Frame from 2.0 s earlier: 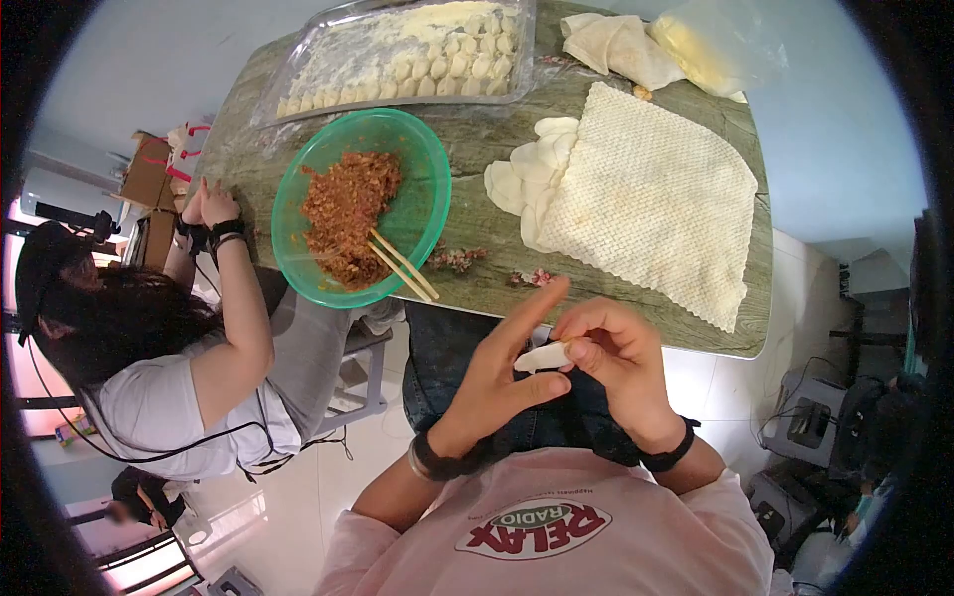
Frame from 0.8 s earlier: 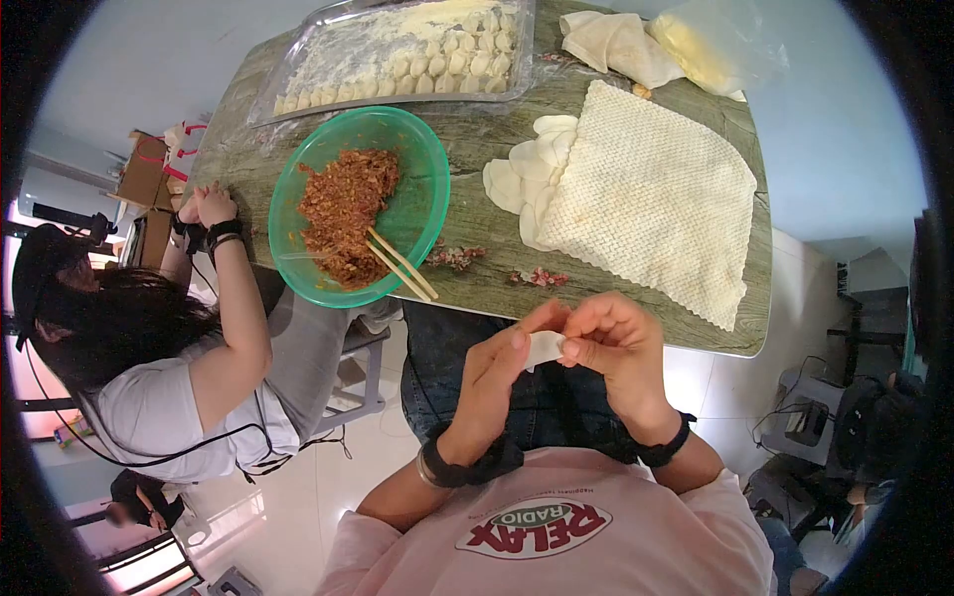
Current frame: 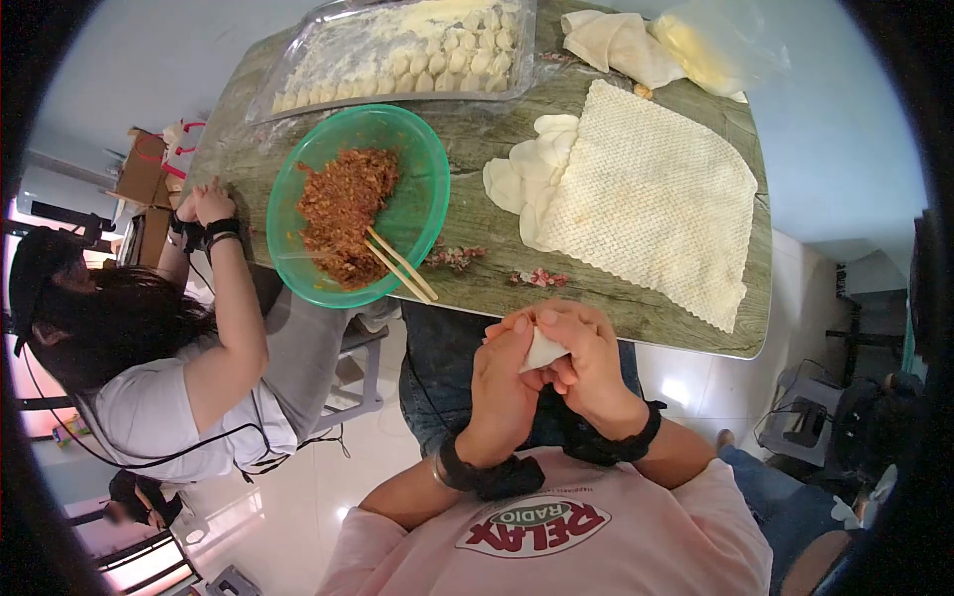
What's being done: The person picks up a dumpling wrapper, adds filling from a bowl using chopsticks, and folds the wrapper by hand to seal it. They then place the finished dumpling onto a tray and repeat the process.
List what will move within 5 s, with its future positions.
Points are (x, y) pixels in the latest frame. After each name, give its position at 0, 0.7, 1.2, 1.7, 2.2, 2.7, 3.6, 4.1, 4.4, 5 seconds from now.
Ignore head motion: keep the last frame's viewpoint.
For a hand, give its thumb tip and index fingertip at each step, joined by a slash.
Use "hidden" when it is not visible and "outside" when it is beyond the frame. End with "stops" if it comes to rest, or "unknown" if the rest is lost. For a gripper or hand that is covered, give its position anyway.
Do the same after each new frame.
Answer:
white dumpling: (543, 349) (528, 337) (549, 343) (558, 346) (555, 342) (559, 337) (606, 7) outside outside (495, 2)
left hand: (512, 319)/(560, 326) (496, 307)/(542, 323) (562, 354)/(567, 301) (551, 346)/(544, 332) (548, 342)/(543, 322) (526, 334)/(522, 322) (503, 263)/(500, 255) (513, 266)/(506, 250) stops
right hand: (549, 313)/(512, 326) (531, 315)/(508, 316) (549, 361)/(534, 322) (547, 367)/(550, 320) (552, 365)/(550, 322) (561, 362)/(562, 312) (611, 12)/outside outside outside outside

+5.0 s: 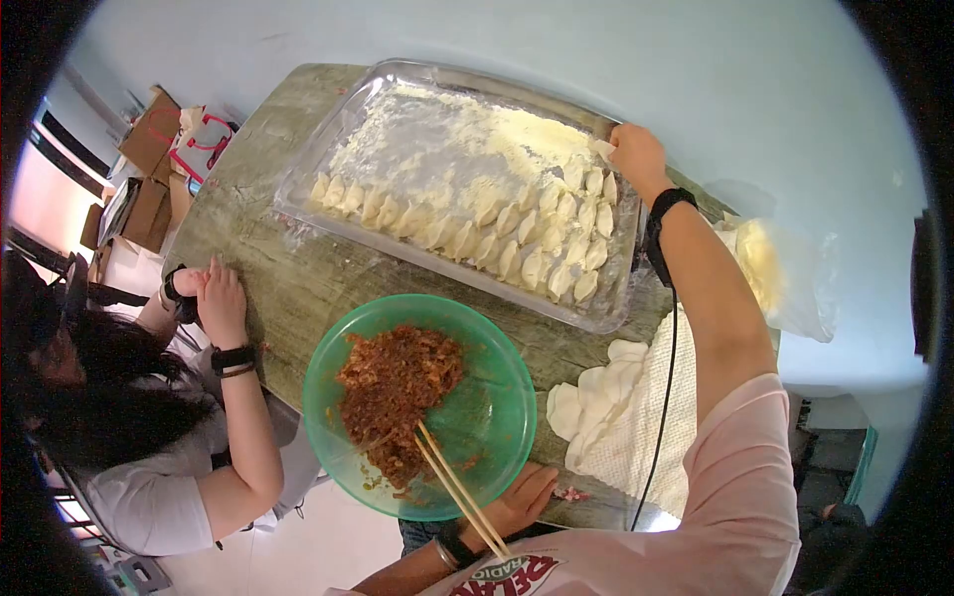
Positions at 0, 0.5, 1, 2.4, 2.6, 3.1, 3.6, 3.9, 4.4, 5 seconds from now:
white textured cloth: (665, 417) (665, 417) (665, 417) (718, 429) (734, 423) (656, 432) (656, 438) (647, 433) (683, 435) (684, 430)
stack of dumpling wrappers: hidden hidden hidden hidden (741, 487) (741, 487) (753, 447) (768, 485) (720, 518) (695, 550)
left hand: (551, 484)/(552, 471) (552, 484)/(555, 469) (556, 487)/(557, 473) (683, 492)/(684, 452) (721, 453)/(720, 416) (573, 463)/(589, 429) (589, 527)/(610, 509) (602, 534)/(617, 522) (693, 500)/(690, 486) (709, 500)/(707, 484)
right hand: (617, 148)/(614, 147) (624, 142)/(625, 141) (745, 384)/(741, 381) (781, 474)/(783, 459) (791, 460)/(794, 446) (734, 463)/(741, 450) (730, 423)/(738, 408) (753, 451)/(757, 438) (698, 495)/(718, 474) (669, 508)/(685, 488)

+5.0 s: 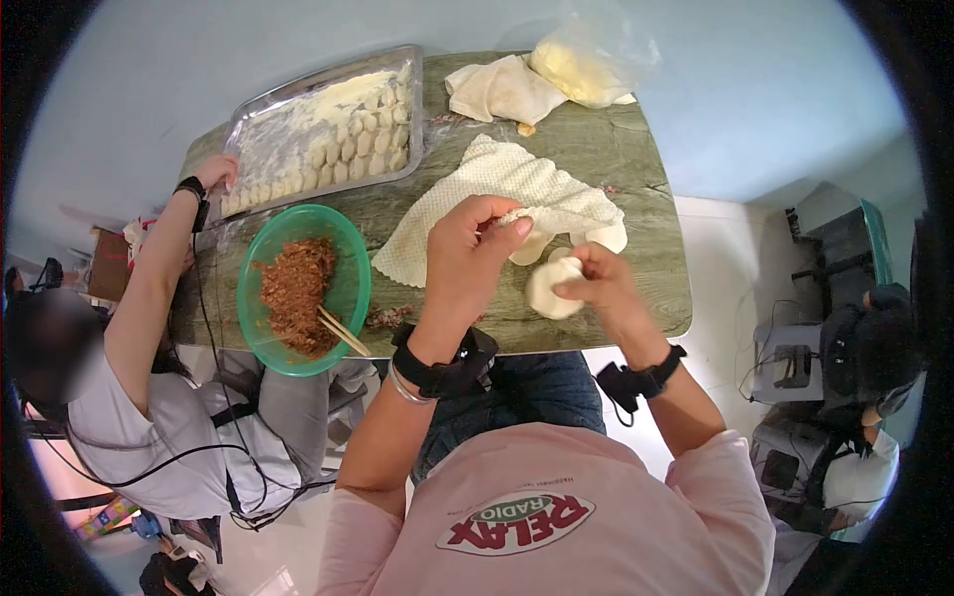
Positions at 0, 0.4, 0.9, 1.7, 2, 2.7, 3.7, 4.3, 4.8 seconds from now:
white textured cloth: (499, 201) (495, 198) (495, 200) (492, 204) (478, 221) (483, 234) stops
stack of dumpling wrappers: (555, 288) (531, 274) (531, 274) hidden hidden (499, 328) (485, 352) (342, 410) (239, 273)
left hand: (526, 227)/(520, 218) (531, 234)/(525, 223) (539, 257)/(537, 246) (527, 255)/(526, 244) (522, 259)/(520, 247) (477, 338)/(465, 315) (484, 354)/(499, 342) (319, 421)/(330, 392) (199, 293)/(200, 290)
right hand: (561, 289)/(566, 263) (611, 237)/(626, 218) (605, 245)/(615, 232) (534, 282)/(539, 253) (522, 276)/(529, 254) (524, 333)/(510, 301) (509, 366)/(493, 344) (544, 354)/(532, 342) (567, 323)/(559, 309)

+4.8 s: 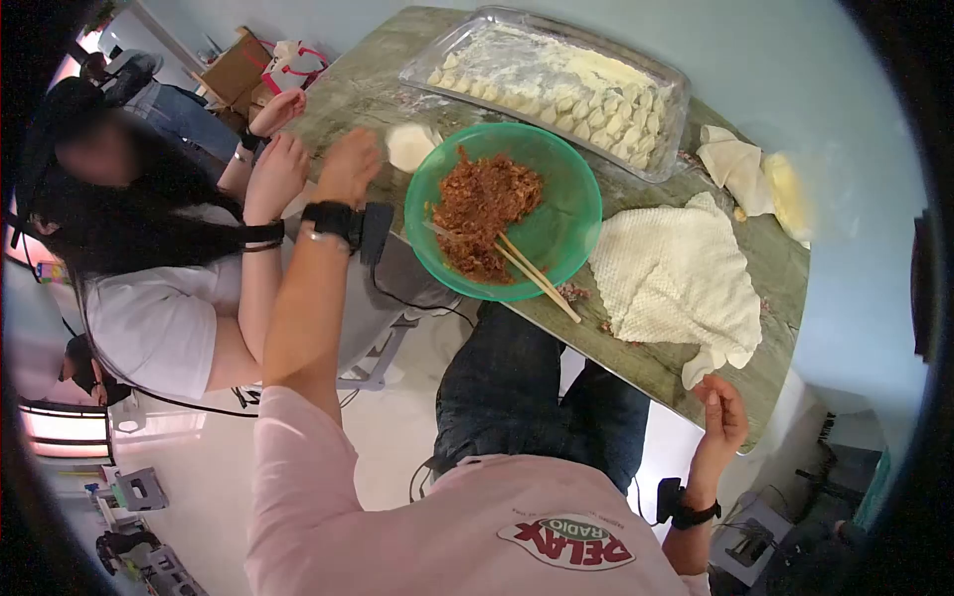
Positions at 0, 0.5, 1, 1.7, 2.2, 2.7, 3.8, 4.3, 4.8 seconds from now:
round dumpling wrapper: (699, 371) (673, 374) (658, 390) (650, 388) (616, 357) (554, 361) (531, 350) stops
pair of wooden chopsticks: (537, 277) (537, 277) (537, 277) (537, 277) (537, 277) (517, 281) (570, 214) (580, 208) (576, 219)
left hand: (370, 134)/(367, 133) (456, 466)/(537, 410) (642, 403)/(648, 397) (644, 379)/(648, 369) (612, 349)/(622, 341) (544, 346)/(561, 344) (516, 335)/(538, 330) stops
right hand: (714, 394)/(712, 379) (670, 392)/(689, 360) (665, 407)/(672, 386) (668, 386)/(669, 377) (655, 343)/(659, 324) (521, 299)/(515, 282) (555, 210)/(552, 204) (568, 195)/(564, 195) (563, 202)/(556, 208)

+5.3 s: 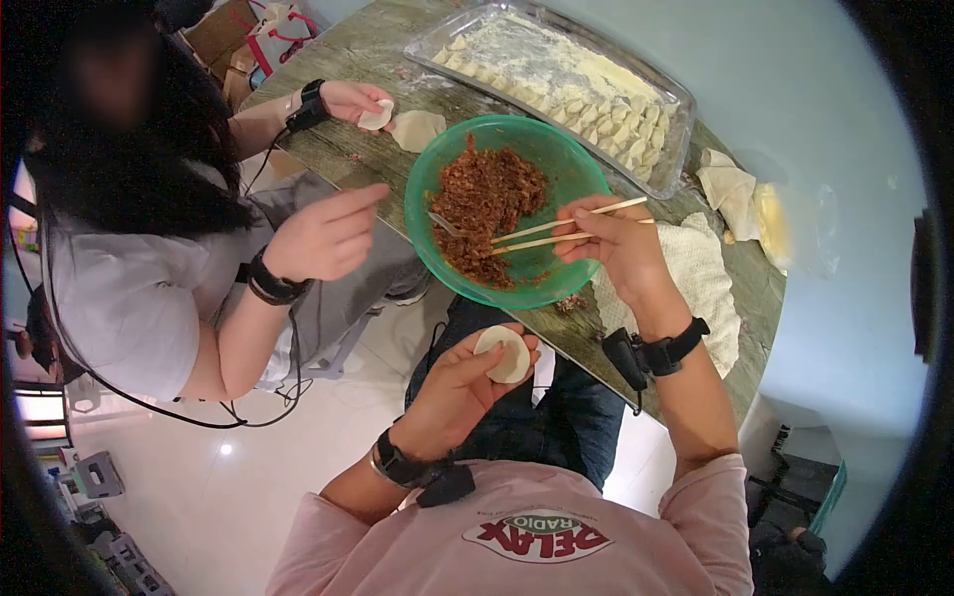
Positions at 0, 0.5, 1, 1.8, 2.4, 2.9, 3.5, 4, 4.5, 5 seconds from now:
round dumpling wrapper: (502, 355) (499, 289) (543, 323) (562, 350) (568, 363) (528, 342) (513, 346) (520, 321) (539, 315) (546, 330)
pair of wooden chopsticks: (571, 231) (632, 234) (653, 320) (672, 339) (665, 346) (611, 264) (568, 253) (617, 255) (659, 345) (646, 322)
left hand: (498, 342)/(519, 331) (466, 268)/(508, 257) (498, 291)/(548, 287) (534, 318)/(576, 319) (547, 332)/(585, 332) (501, 314)/(541, 310) (484, 321)/(525, 314) (487, 297)/(528, 287) (503, 288)/(547, 281) (512, 300)/(558, 294)
right hand: (579, 209)/(565, 213) (682, 224)/(655, 220) (691, 311)/(665, 303) (715, 320)/(693, 320) (708, 324)/(686, 328) (653, 244)/(630, 245) (570, 237)/(559, 241) (665, 245)/(641, 244) (691, 353)/(670, 343) (694, 299)/(669, 306)

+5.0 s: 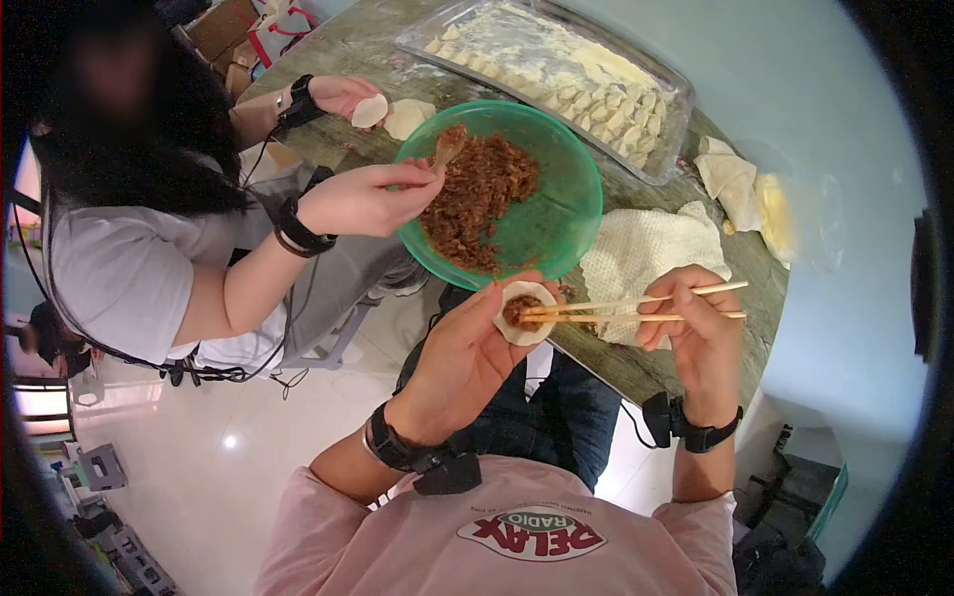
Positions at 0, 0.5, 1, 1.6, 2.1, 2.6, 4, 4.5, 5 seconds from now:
round dumpling wrapper: (525, 313) (496, 325) (544, 339) (625, 375) (622, 368) (619, 377) (627, 377) (630, 382) (618, 381)
pair of wooden chopsticks: (634, 308) (541, 265) (510, 272) stops
left hand: (488, 282)/(538, 277) (456, 300)/(508, 290) (508, 321)/(551, 281) (636, 400)/(641, 341) (625, 378)/(631, 346) (623, 385)/(630, 359) (622, 378)/(624, 362) (636, 398)/(637, 334) (616, 354)/(630, 349)
right hand: (681, 283)/(655, 291) (532, 270)/(528, 249) (612, 343)/(618, 317) (636, 392)/(645, 384) (640, 384)/(646, 353) (641, 380)/(646, 365) (649, 374)/(645, 369) (651, 377)/(648, 369) (633, 373)/(629, 363)

